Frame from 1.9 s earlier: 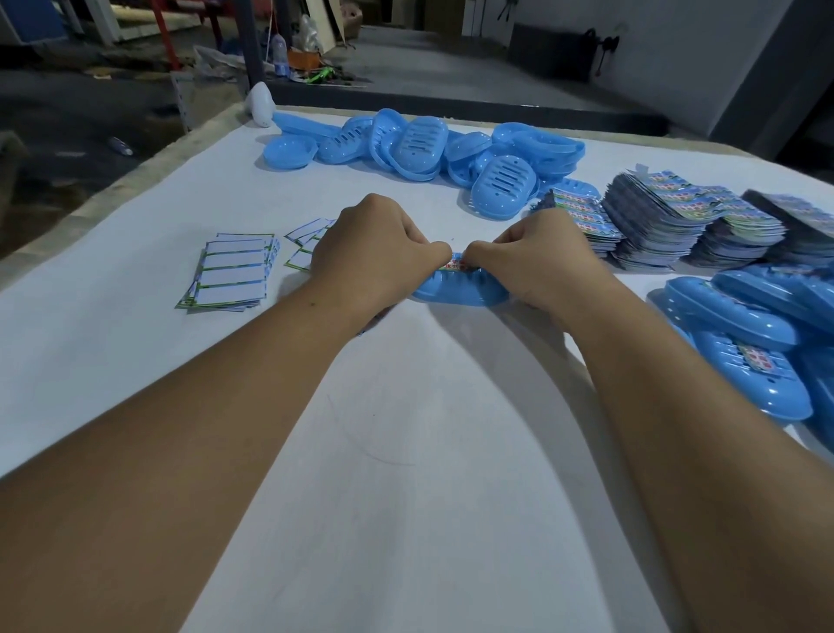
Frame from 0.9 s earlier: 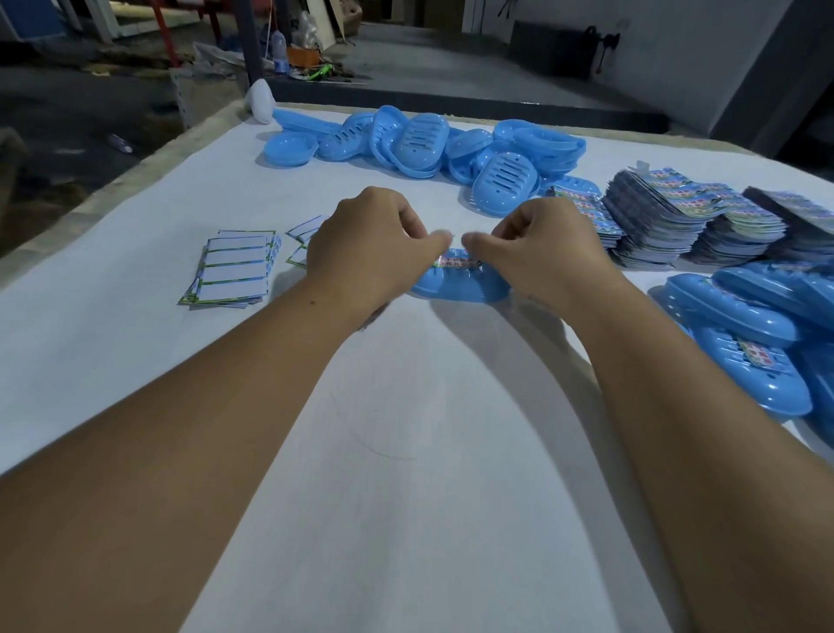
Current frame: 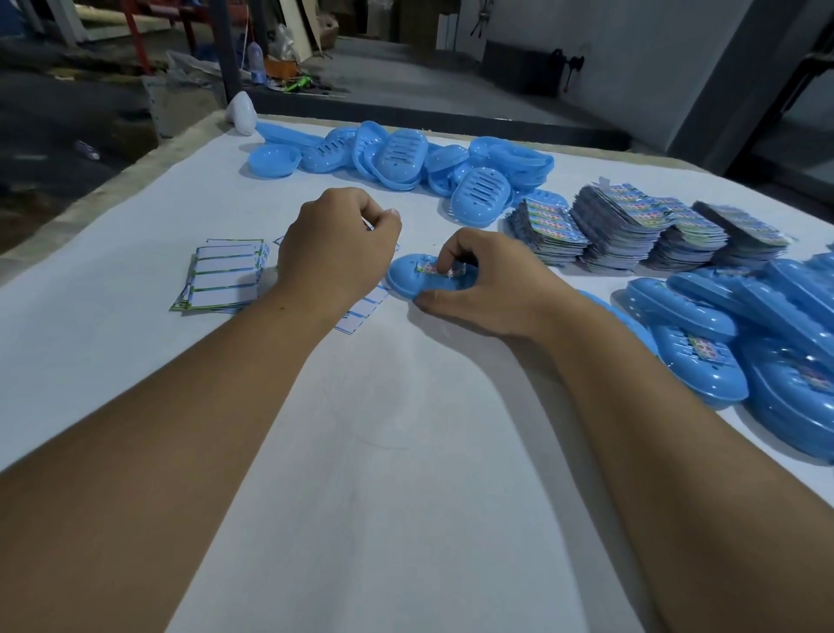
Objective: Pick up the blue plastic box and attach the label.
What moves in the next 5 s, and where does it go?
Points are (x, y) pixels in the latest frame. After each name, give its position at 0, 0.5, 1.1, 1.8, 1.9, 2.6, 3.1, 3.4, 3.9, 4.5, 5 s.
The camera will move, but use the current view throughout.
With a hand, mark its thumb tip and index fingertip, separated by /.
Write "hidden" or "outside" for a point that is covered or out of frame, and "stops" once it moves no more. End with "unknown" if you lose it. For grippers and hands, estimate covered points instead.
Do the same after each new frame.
blue plastic soap box: (431, 275) (625, 273) (764, 303) (719, 318) stops
blue plastic soap box: (478, 196) (478, 196) (478, 196) (478, 196) (478, 196) (490, 192) (492, 176) (458, 195) (435, 285) (421, 286) (421, 286)
label backing sheet: hidden hidden hidden (356, 301) (356, 301) (356, 301) (356, 301) (356, 301) (344, 301) (329, 301) (342, 235)
left hand: (390, 203)/(381, 225) (401, 215)/(389, 236) (411, 219)/(398, 237) (387, 218)/(373, 245) (380, 219)/(366, 245) (487, 200)/(459, 193) (491, 203)/(460, 165) (465, 220)/(442, 170) (413, 320)/(436, 238) (362, 277)/(325, 232) (343, 203)/(331, 170)
right hand: (417, 296)/(445, 273) (590, 284)/(647, 284) (710, 320)/(780, 317) (473, 224)/(487, 233) (442, 237)/(451, 241) (447, 246)/(441, 250) (476, 239)/(462, 246) (481, 224)/(475, 201) (488, 214)/(475, 199) (477, 220)/(466, 208) (424, 224)/(427, 206)

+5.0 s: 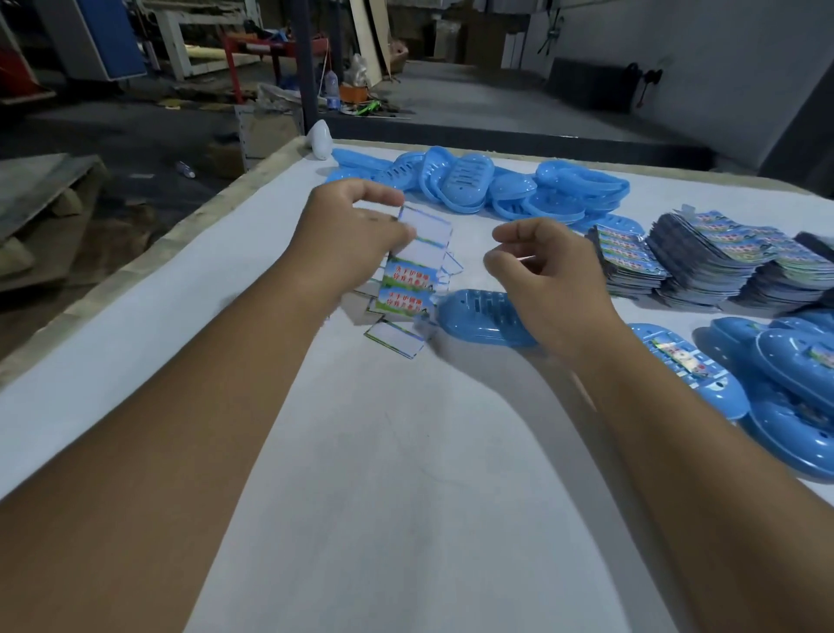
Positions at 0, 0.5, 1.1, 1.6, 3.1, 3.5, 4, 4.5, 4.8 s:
label backing sheet: (412, 264) (454, 234) (481, 232) (486, 236) (418, 314) (418, 314) (418, 314) (418, 314) hidden
colorful label sticker: (410, 275) (452, 247) (479, 249) (481, 253) (487, 253) (481, 256) (474, 254) (479, 253) (490, 279)
left hand: (413, 231)/(404, 200) (434, 213)/(425, 193) (465, 251)/(458, 218) (465, 253)/(455, 226) (447, 239)/(443, 250) (482, 247)/(479, 255) (465, 232)/(455, 246) (467, 233)/(455, 253) (492, 263)/(464, 285)
right hand: (490, 252)/(494, 235) (465, 265)/(468, 257) (481, 247)/(492, 261) (482, 248)/(482, 272) (501, 249)/(500, 271) (489, 252)/(490, 273) (491, 249)/(489, 270) (497, 250)/(502, 278) (499, 260)/(529, 292)

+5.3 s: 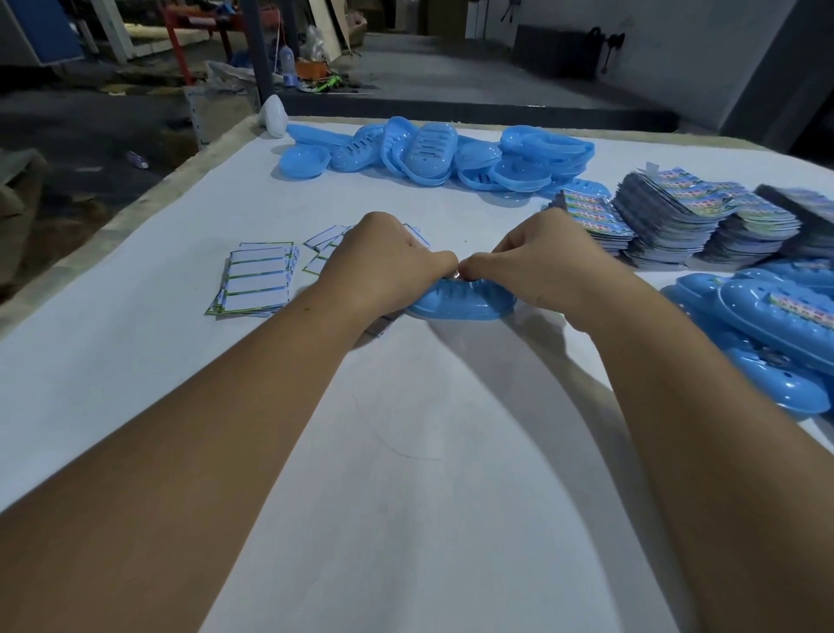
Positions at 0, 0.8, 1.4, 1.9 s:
blue plastic soap box: (461, 299) (463, 302) (466, 303) (448, 289)
left hand: (448, 263)/(423, 276) (449, 269)/(423, 281) (454, 265)/(425, 269) (418, 218)/(413, 223)
right hand: (458, 264)/(501, 279) (458, 272)/(489, 288) (454, 270)/(499, 287) (430, 324)/(436, 266)

